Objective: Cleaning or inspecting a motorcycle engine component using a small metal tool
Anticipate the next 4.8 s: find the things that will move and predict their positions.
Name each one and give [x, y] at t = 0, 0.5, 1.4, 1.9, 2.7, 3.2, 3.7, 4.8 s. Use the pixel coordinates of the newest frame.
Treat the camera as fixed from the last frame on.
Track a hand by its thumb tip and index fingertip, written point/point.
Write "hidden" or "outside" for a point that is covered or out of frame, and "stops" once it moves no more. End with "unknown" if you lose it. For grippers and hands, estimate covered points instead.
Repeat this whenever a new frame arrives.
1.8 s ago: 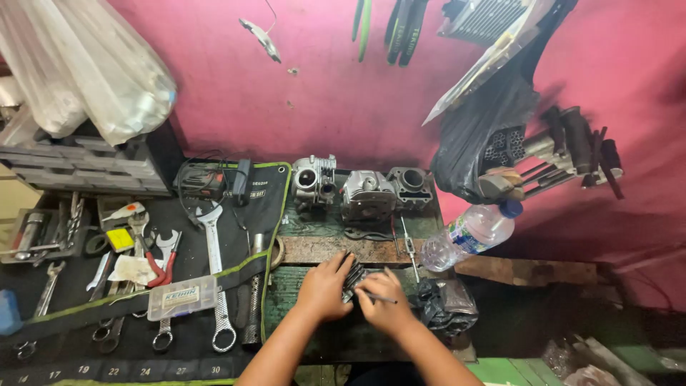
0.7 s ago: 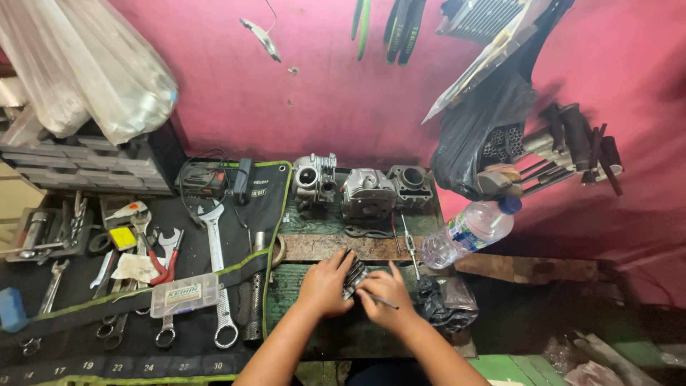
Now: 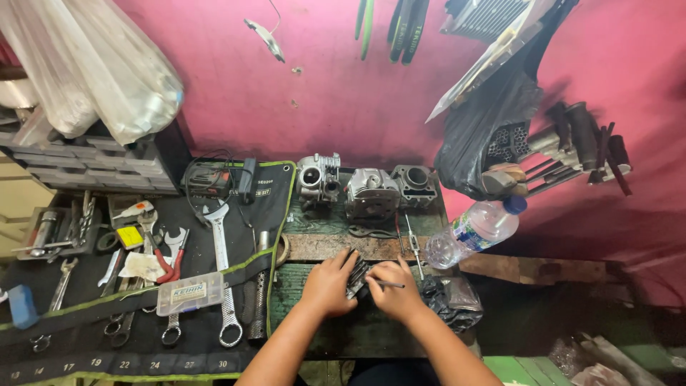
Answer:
thin metal scraping tool: [386, 283] [385, 287] [385, 302] [392, 302] [390, 293] [389, 287] [393, 282] [387, 277]
right hand: [368, 281]/[369, 281] [370, 281]/[371, 281] [358, 300]/[356, 300] [365, 296]/[361, 297] [362, 291]/[358, 293] [364, 284]/[362, 286] [365, 280]/[363, 286] [359, 279]/[354, 281]

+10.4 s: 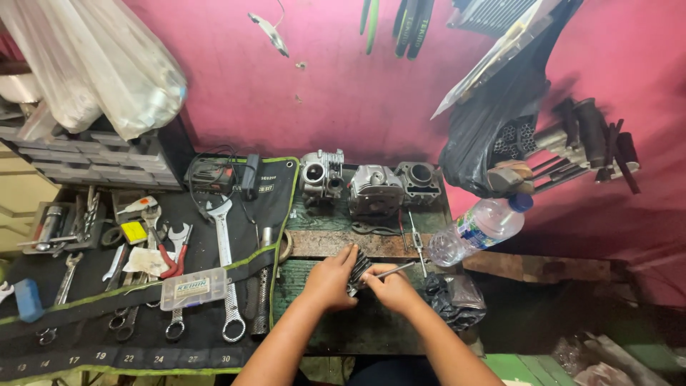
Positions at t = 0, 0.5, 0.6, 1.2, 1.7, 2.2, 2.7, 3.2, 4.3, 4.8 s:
thin metal scraping tool: [390, 271] [385, 283] [382, 291] [381, 284] [384, 284] [392, 280] [383, 295] [385, 291] [391, 269] [383, 262]
right hand: [362, 277]/[358, 280] [363, 280]/[362, 282] [358, 287]/[357, 291] [361, 281]/[361, 284] [361, 285]/[359, 289] [372, 273]/[372, 274] [362, 290]/[359, 290] [363, 286]/[361, 287] [366, 280]/[361, 278] [362, 276]/[360, 272]

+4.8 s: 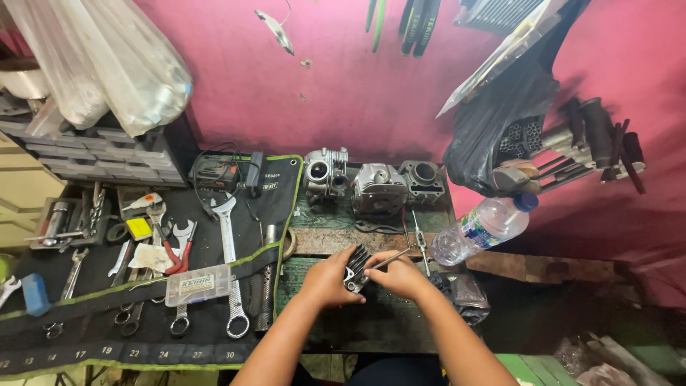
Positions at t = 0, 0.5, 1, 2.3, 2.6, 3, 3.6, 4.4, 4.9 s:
thin metal scraping tool: [387, 261] [377, 269] [374, 273] [370, 282] [378, 264] [376, 269] [368, 260] [377, 258] [368, 260]
right hand: [366, 274]/[364, 270] [362, 277]/[360, 275] [360, 279]/[357, 277] [356, 287]/[353, 285] [365, 268]/[364, 268] [368, 271]/[366, 272] [358, 270]/[359, 270] [368, 264]/[368, 263] [359, 269]/[359, 268]

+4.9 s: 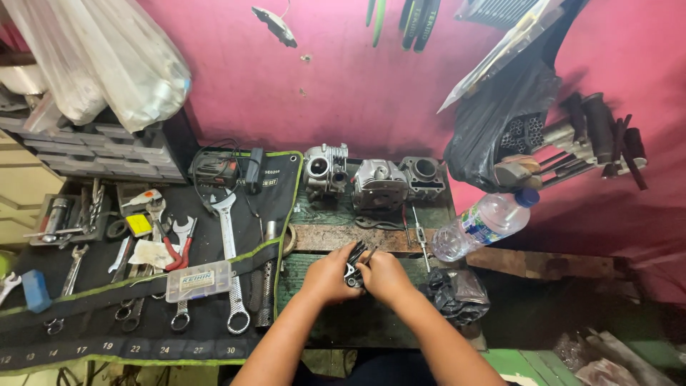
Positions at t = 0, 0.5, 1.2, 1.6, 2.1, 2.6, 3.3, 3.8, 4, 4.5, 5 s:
thin metal scraping tool: [369, 256] [406, 251] [404, 262] [397, 263] [401, 267] [401, 263] [401, 263] [406, 258] [407, 257] [409, 274] [392, 286]
right hand: [359, 266]/[359, 265] [384, 253]/[383, 244] [385, 257]/[379, 256] [380, 262]/[377, 257] [380, 267]/[381, 267] [379, 264]/[382, 269] [379, 265]/[383, 271] [382, 260]/[383, 264] [381, 258]/[379, 261] [398, 264]/[395, 260] [382, 279]/[380, 271]

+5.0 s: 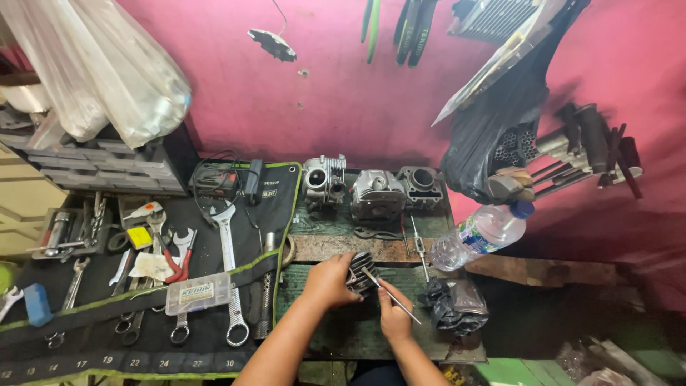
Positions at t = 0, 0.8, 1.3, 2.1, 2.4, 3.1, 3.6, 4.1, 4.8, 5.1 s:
thin metal scraping tool: [391, 296] [400, 287] [397, 256] [385, 265] [390, 260] [402, 289] [384, 279] [392, 269] [385, 260] [392, 262]
left hand: [359, 301]/[353, 254] [361, 299]/[352, 253] [361, 300]/[354, 254] [359, 300]/[354, 256] [359, 300]/[354, 255] [357, 300]/[351, 250] [348, 292]/[341, 248] [354, 298]/[337, 261] [354, 298]/[341, 259] [360, 295]/[342, 256]
right hand: [380, 288]/[379, 280] [387, 283]/[381, 282] [382, 260]/[379, 261] [369, 271]/[368, 270] [372, 268]/[371, 266] [387, 278]/[385, 280] [365, 276]/[365, 277] [370, 275]/[369, 274] [366, 276]/[365, 275] [371, 272]/[371, 272]

